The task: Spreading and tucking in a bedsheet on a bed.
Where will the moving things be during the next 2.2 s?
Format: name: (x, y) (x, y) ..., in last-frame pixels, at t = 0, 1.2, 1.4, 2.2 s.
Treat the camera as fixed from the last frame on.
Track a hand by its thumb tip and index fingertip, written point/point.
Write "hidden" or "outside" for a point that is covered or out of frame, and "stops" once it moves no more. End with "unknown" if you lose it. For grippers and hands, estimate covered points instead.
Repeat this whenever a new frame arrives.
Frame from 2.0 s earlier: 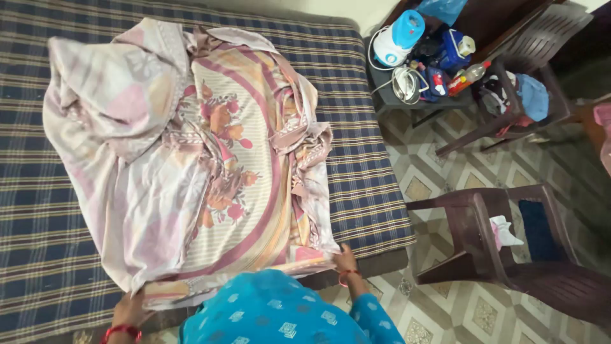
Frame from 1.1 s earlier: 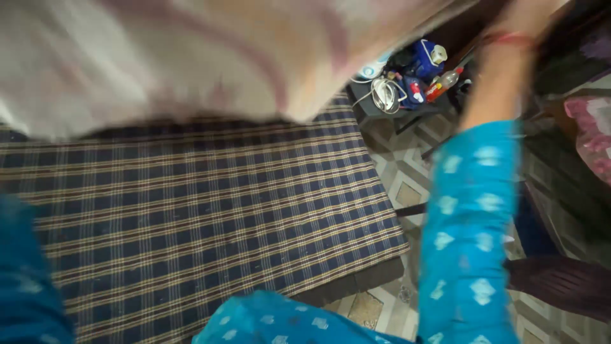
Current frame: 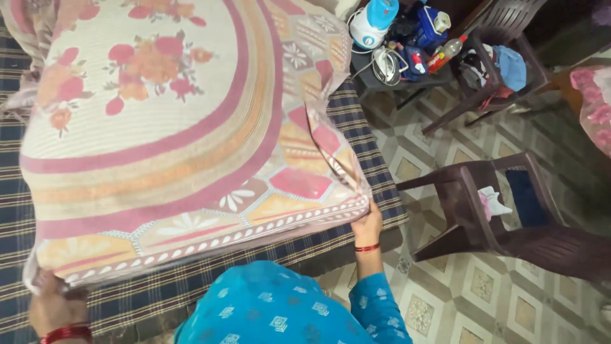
pink floral bedsheet: (181, 119) (204, 136) (203, 133) (227, 129)
left hand: (47, 275)/(55, 270) (158, 251)/(166, 253) (146, 254)/(151, 253) (162, 254)/(186, 238)
right hand: (372, 197)/(363, 190) (372, 206)/(362, 201) (375, 223)/(371, 218) (381, 208)/(376, 203)

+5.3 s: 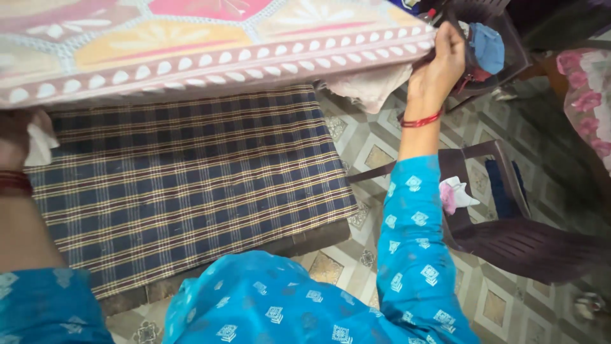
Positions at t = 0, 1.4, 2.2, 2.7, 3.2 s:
pink floral bedsheet: (210, 43) (180, 159) (180, 183) (190, 201) (192, 206)
left hand: (4, 88)/(26, 77) (109, 279)/(110, 278) (108, 316)/(107, 315) (113, 331)/(110, 329) (101, 339)/(98, 339)
right hand: (447, 29)/(445, 26) (367, 214)/(374, 213) (364, 242)/(371, 241) (358, 256)/(365, 256) (345, 268)/(349, 267)

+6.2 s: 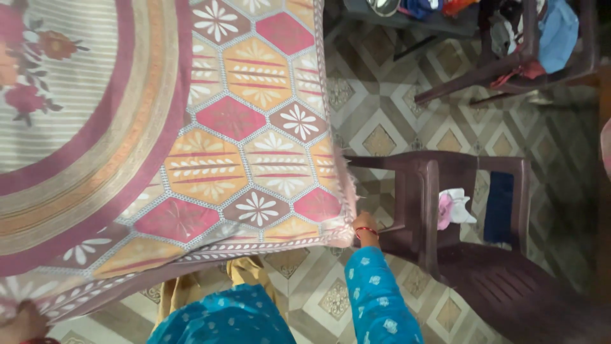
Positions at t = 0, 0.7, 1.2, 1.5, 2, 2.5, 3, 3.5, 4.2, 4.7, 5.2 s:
pink floral bedsheet: (162, 129) (106, 83) (55, 92) (40, 85) (45, 56) outside outside outside outside outside outside
left hand: (19, 299)/(23, 310) (87, 247)/(88, 258) (86, 240)/(97, 238) (88, 238)/(103, 235) outside outside outside outside outside outside outside
right hand: (357, 220)/(360, 215) (165, 289)/(165, 269) (87, 313)/(80, 283) (77, 303)/(70, 274) (123, 280)/(128, 271) (117, 274)/(122, 267) outside outside outside outside outside

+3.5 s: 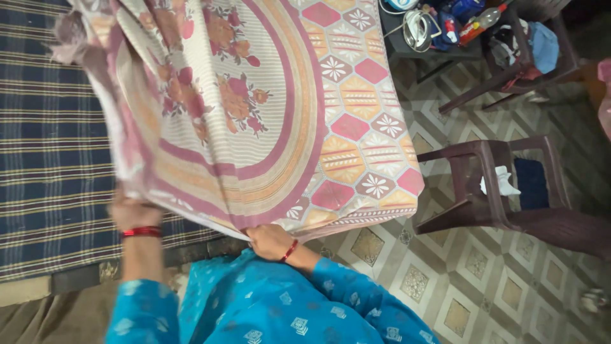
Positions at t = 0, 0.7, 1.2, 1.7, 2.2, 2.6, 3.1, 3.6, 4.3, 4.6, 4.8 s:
pink floral bedsheet: (253, 110) (241, 116) (251, 111) (226, 103) (197, 108) (188, 109) (181, 112) (130, 116) (109, 133) (22, 145) outside
left hand: (122, 182)/(132, 169) (119, 193)/(113, 186) (212, 190)/(209, 189) (189, 195)/(192, 193) (137, 203)/(156, 207) (108, 187)/(123, 182) outside/(22, 178) outside outside outside outside
right hand: (250, 241)/(247, 235) (255, 251)/(250, 234) (263, 228)/(256, 219) (185, 224)/(192, 173) (139, 237)/(140, 202) (120, 241)/(105, 217) (115, 256)/(103, 236) (158, 252)/(154, 235) (112, 265)/(106, 254) outside outside

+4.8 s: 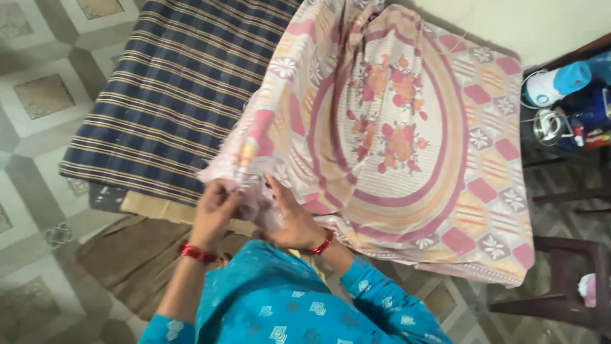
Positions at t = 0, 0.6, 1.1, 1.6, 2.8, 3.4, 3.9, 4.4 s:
pink floral bedsheet: (382, 143) (340, 111) (336, 75) (313, 97) (256, 101) (236, 95) (239, 102) (226, 110)
left hand: (241, 193)/(236, 192) (221, 190)/(226, 186) (193, 157)/(202, 153) (190, 168)/(204, 165) (162, 137)/(171, 145) (161, 52)/(166, 58) (117, 86)/(121, 87) (108, 71)/(112, 72)
right hand: (261, 227)/(266, 181) (222, 178)/(221, 164) (195, 156)/(193, 143) (167, 205)/(168, 192) (92, 175)/(101, 169) (75, 216)/(84, 210) (59, 236)/(69, 233) (56, 220)/(70, 226)

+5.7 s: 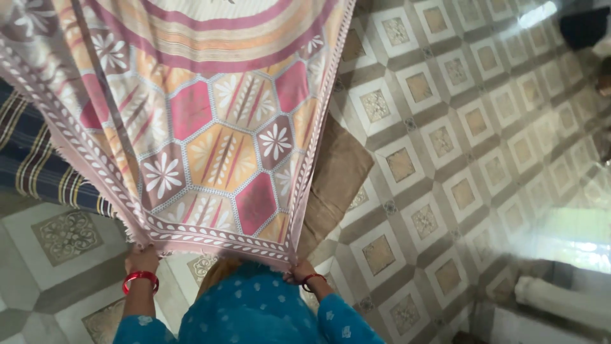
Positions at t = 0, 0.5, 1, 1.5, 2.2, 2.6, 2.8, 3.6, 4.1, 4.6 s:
pink floral bedsheet: (196, 100) (205, 79) (189, 41) (131, 23) outside outside outside outside outside outside
left hand: (151, 243)/(146, 245) (169, 261)/(169, 260) (130, 274)/(128, 273) outside outside outside outside outside outside outside
right hand: (288, 268)/(287, 270) (285, 240)/(283, 233) (240, 215)/(240, 209) (109, 211)/(116, 202) outside/(3, 102) outside outside outside outside outside

